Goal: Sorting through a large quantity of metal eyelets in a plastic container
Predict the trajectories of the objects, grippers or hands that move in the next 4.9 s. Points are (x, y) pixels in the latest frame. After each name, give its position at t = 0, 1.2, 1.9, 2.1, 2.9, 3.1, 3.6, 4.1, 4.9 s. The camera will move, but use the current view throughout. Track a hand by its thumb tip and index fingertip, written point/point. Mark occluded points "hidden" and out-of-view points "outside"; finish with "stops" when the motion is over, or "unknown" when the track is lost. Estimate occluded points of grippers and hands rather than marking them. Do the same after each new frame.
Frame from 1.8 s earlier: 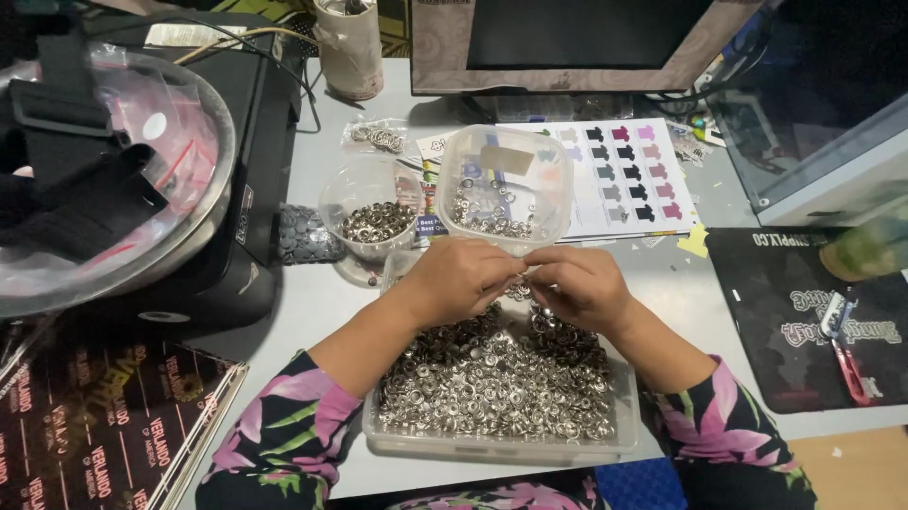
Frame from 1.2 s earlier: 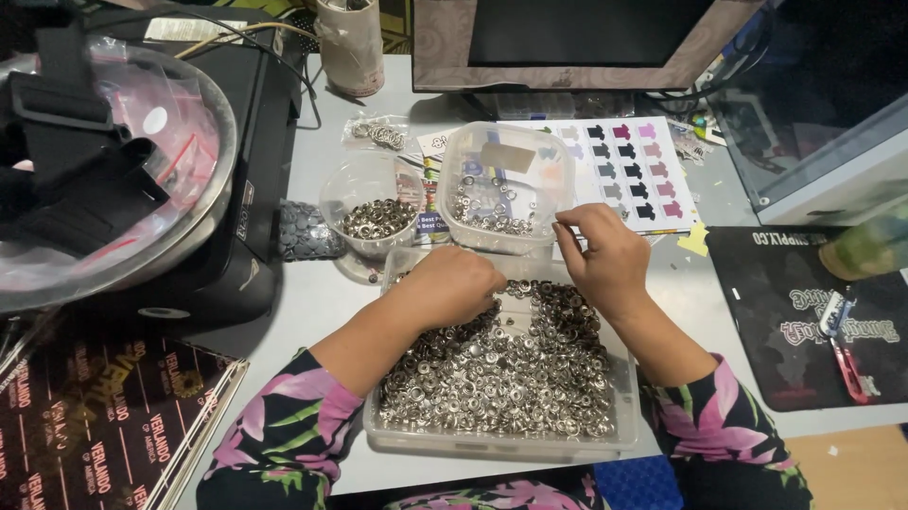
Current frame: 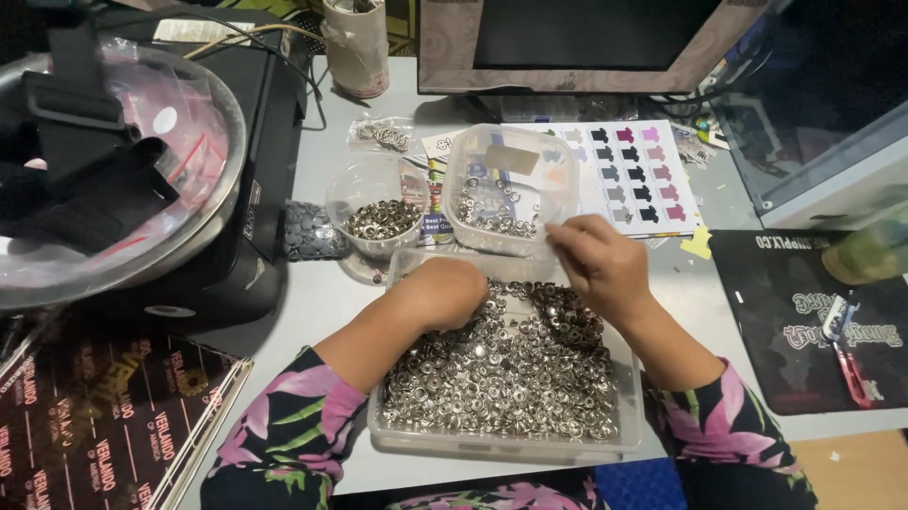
left hand: (461, 306)/(462, 308) (463, 305)/(470, 302) (464, 322)/(465, 320) (469, 310)/(472, 303) (473, 317)/(478, 305) stops
right hand: (554, 245)/(547, 236) (541, 263)/(538, 269) (534, 336)/(528, 339) (532, 327)/(528, 326) (542, 317)/(538, 320) (550, 317)/(546, 313) (550, 318)/(544, 311) (584, 303)/(589, 313) (569, 301)/(568, 305)

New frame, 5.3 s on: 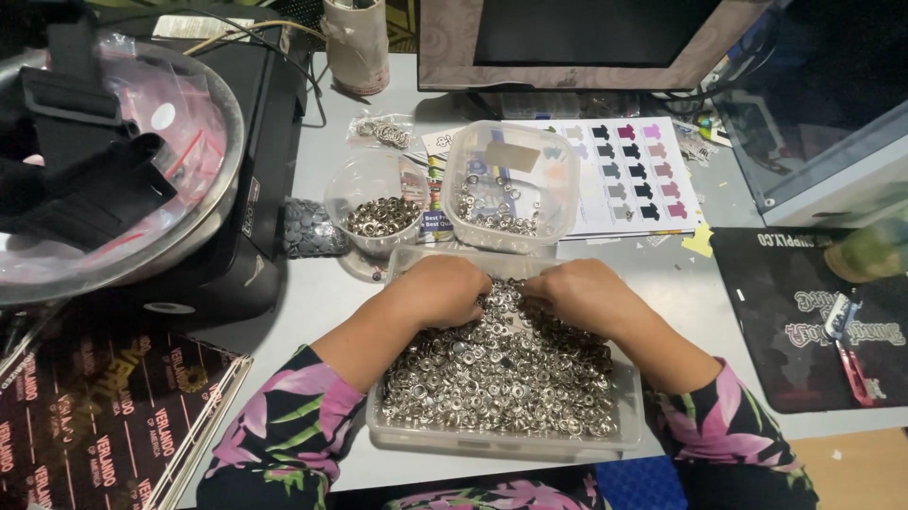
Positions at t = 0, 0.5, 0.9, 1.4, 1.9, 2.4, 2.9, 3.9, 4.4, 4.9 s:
left hand: (480, 315)/(475, 299) (478, 315)/(475, 299) (479, 316)/(475, 298) (479, 316)/(476, 297) (478, 315)/(476, 298) (463, 359)/(472, 360) (472, 320)/(480, 320) (462, 312)/(470, 316) (453, 320)/(469, 319) (453, 265)/(465, 265)
right hand: (545, 303)/(535, 300) (547, 309)/(529, 298) (549, 309)/(529, 302) (558, 228)/(560, 225) (573, 231)/(555, 206) (551, 347)/(533, 348) (540, 313)/(524, 312) (559, 322)/(545, 320) (516, 333)/(508, 334) (469, 398)/(439, 384)

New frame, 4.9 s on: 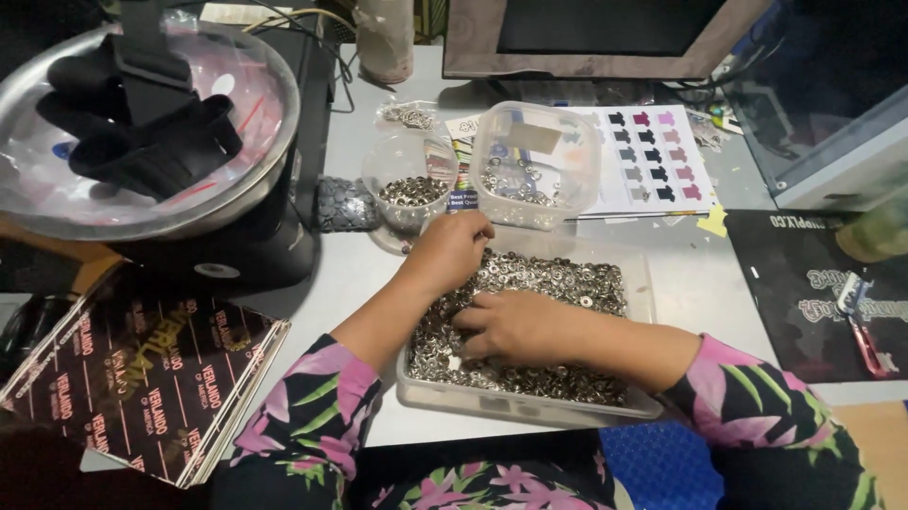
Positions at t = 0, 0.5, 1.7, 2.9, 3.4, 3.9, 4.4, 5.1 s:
left hand: (480, 238)/(491, 238) (485, 316)/(493, 310) (405, 182)/(405, 181) (476, 303)/(497, 291) (474, 305)/(484, 302) (468, 276)/(481, 271) (473, 291)/(486, 279) (478, 278)/(483, 268)
right hand: (495, 365)/(466, 352) (549, 287)/(545, 293) (535, 316)/(536, 308) (536, 288)/(528, 286) (545, 284)/(535, 285) (553, 289)/(545, 288) (541, 292)/(530, 289) (554, 233)/(542, 230)

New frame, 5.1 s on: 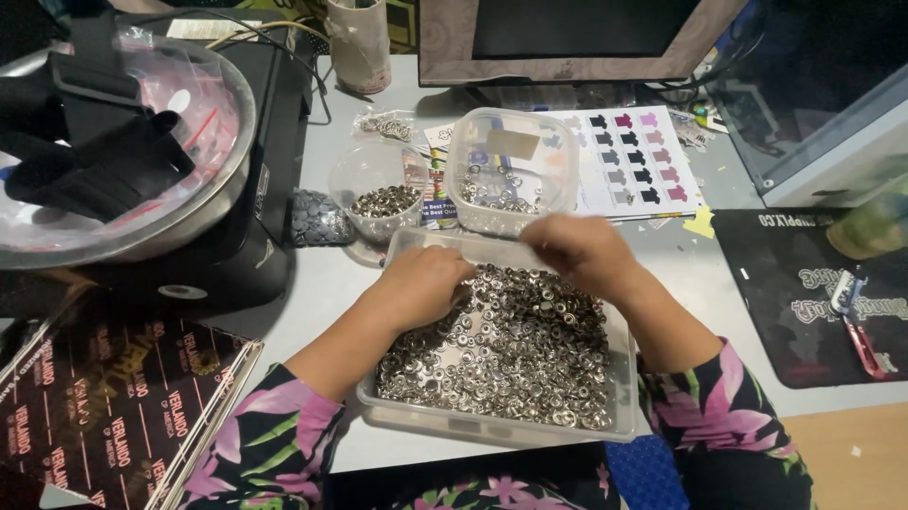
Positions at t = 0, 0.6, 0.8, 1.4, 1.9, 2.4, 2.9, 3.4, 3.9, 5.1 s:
small silver metal eyelet: hidden hidden hidden hidden hidden hidden (484, 288) (493, 286) (559, 187) hidden
left hand: (459, 292)/(465, 281) (429, 289)/(436, 280) (429, 291)/(438, 293) (471, 305)/(478, 301) (433, 297)/(434, 297) (458, 297)/(472, 298) (480, 292)/(496, 284) (486, 288)/(505, 272) (417, 321)/(428, 319) (429, 300)/(426, 310)
right hand: (534, 243)/(521, 240) (559, 233)/(550, 234) (560, 301)/(549, 307) (515, 299)/(505, 300) (529, 314)/(506, 303) (549, 333)/(544, 336) (507, 315)/(497, 308) (497, 301)/(500, 303) (567, 185)/(567, 188) (504, 291)/(501, 293)

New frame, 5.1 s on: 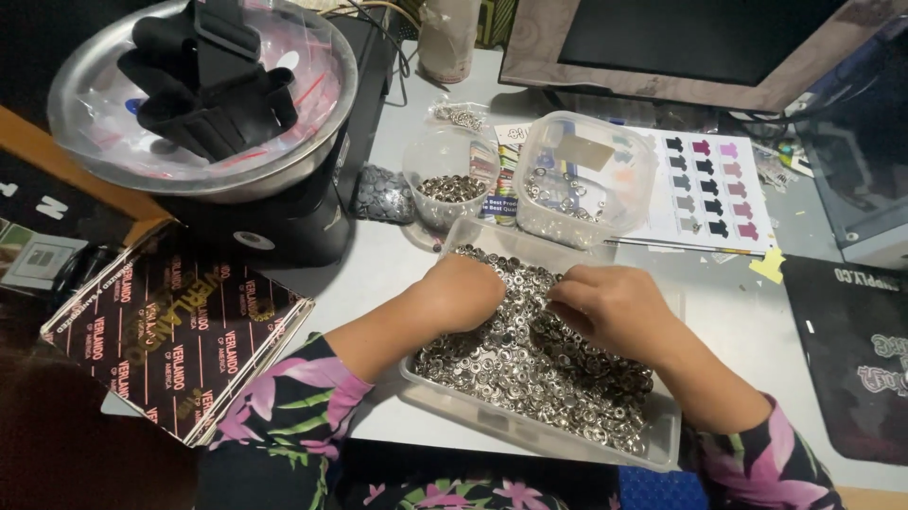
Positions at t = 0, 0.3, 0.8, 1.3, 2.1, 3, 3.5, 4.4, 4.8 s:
small silver metal eyelet: hidden (540, 296) (538, 278) hidden hidden hidden hidden hidden hidden
left hand: (477, 295)/(472, 304) (528, 303)/(533, 303) (534, 279)/(541, 272) (441, 201)/(448, 174) (483, 327)/(484, 324) (535, 285)/(552, 285) (536, 292)/(543, 289) (479, 198)/(496, 192) (470, 211)/(478, 217)
right hand: (557, 299)/(554, 300) (545, 303)/(542, 293) (548, 295)/(546, 280) (551, 294)/(550, 289) (553, 288)/(555, 287) (558, 283)/(553, 282) (557, 293)/(561, 297) (551, 298)/(548, 290) (554, 297)/(555, 295)

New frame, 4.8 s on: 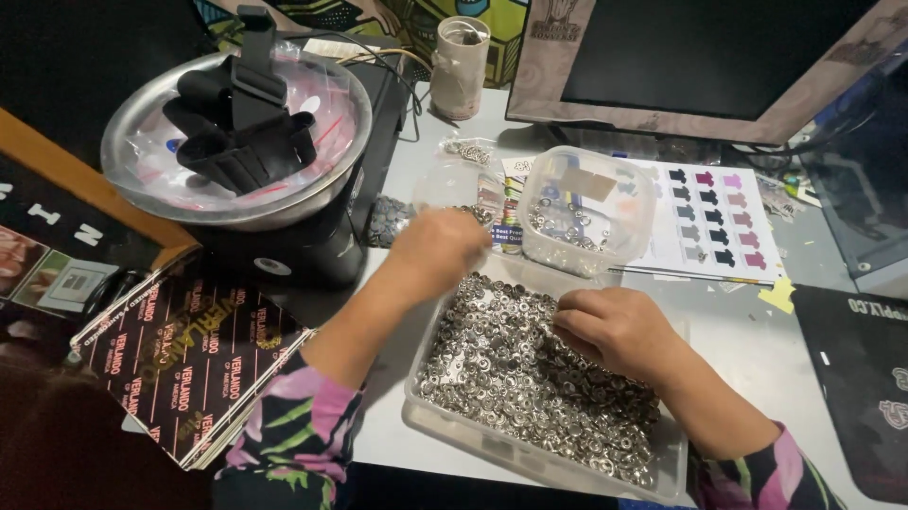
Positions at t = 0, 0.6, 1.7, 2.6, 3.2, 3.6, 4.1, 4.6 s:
left hand: (476, 240)/(483, 246) (477, 353)/(482, 353) (486, 368)/(500, 364) (532, 327)/(551, 295) (528, 329)/(556, 305) (515, 318)/(531, 315) (512, 367)/(517, 360) (511, 368)/(515, 358)
right hand: (557, 325)/(558, 322) (555, 329)/(561, 326) (636, 235)/(635, 238) (546, 328)/(541, 316) (546, 331)/(551, 332) (567, 338)/(569, 332) (571, 354)/(561, 340) (570, 355)/(563, 343)

